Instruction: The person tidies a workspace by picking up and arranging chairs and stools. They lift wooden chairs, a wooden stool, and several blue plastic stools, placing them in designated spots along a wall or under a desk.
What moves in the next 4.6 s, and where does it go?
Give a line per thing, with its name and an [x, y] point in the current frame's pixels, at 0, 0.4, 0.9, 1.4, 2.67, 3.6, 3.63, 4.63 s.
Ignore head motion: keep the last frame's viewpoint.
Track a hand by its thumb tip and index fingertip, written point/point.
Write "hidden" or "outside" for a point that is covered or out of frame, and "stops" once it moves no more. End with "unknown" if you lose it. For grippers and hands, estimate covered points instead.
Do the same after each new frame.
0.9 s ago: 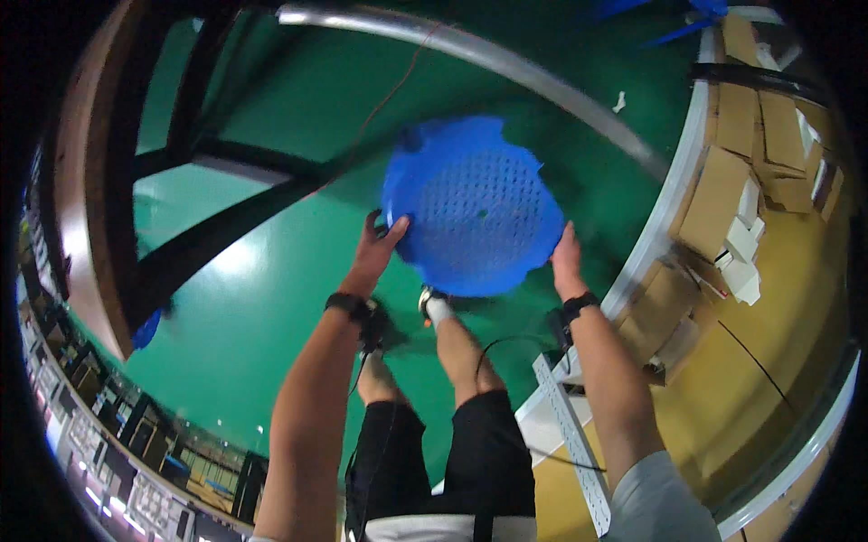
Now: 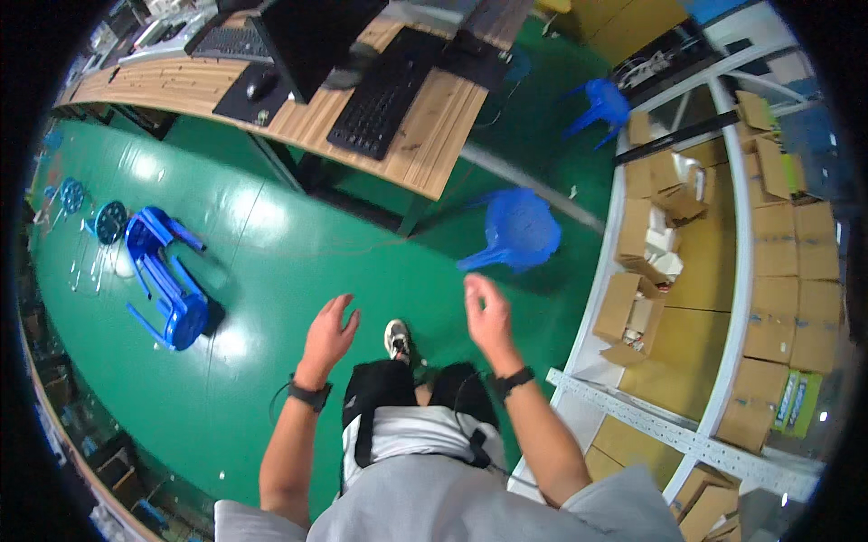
blue plastic stool: [176, 309] [176, 309] [176, 309] [169, 305] [247, 364] [501, 413] [508, 407] [580, 330]
left hand: [357, 310]/[349, 294] [293, 383]/[289, 366] [197, 372]/[195, 358] [176, 335]/[168, 317] [221, 354]/[222, 351] [500, 359]/[500, 359] [509, 355]/[509, 356] [608, 308]/[601, 305]
right hand: [470, 286]/[470, 276] [411, 372]/[416, 361] [325, 425]/[331, 419] [224, 394]/[229, 393] [333, 414]/[338, 409] [527, 446]/[520, 432] [531, 443]/[525, 429] [569, 378]/[559, 362]

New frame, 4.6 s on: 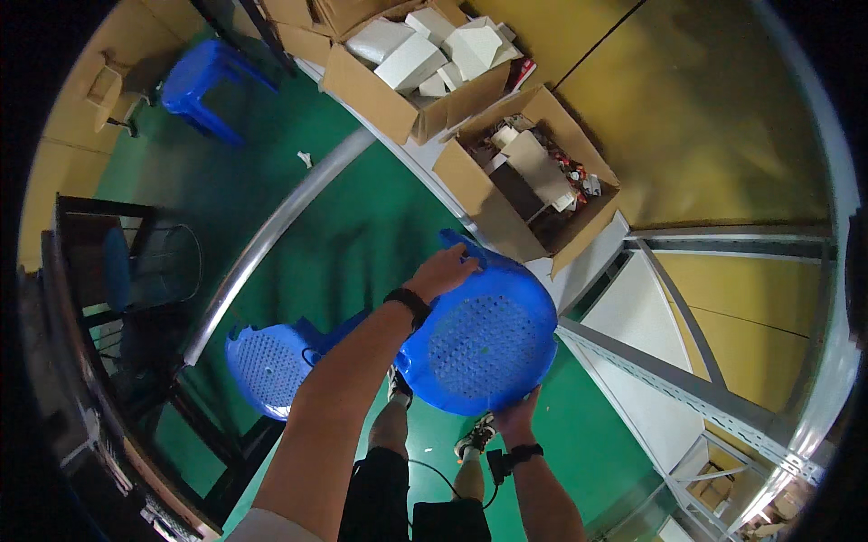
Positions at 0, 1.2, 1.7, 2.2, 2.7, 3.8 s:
blue plastic stool: [476, 332] [243, 217] [182, 229] [190, 261] [201, 266] [111, 305]
left hand: [470, 259]/[463, 257] [200, 244]/[211, 242] [192, 297]/[199, 291] [222, 314]/[231, 310] [220, 322]/[230, 321] [127, 361]/[141, 354]
right hand: [539, 379]/[510, 366] [336, 147]/[339, 167] [180, 155]/[207, 157] [165, 215]/[186, 208] [182, 214]/[204, 213] [106, 222]/[110, 221]

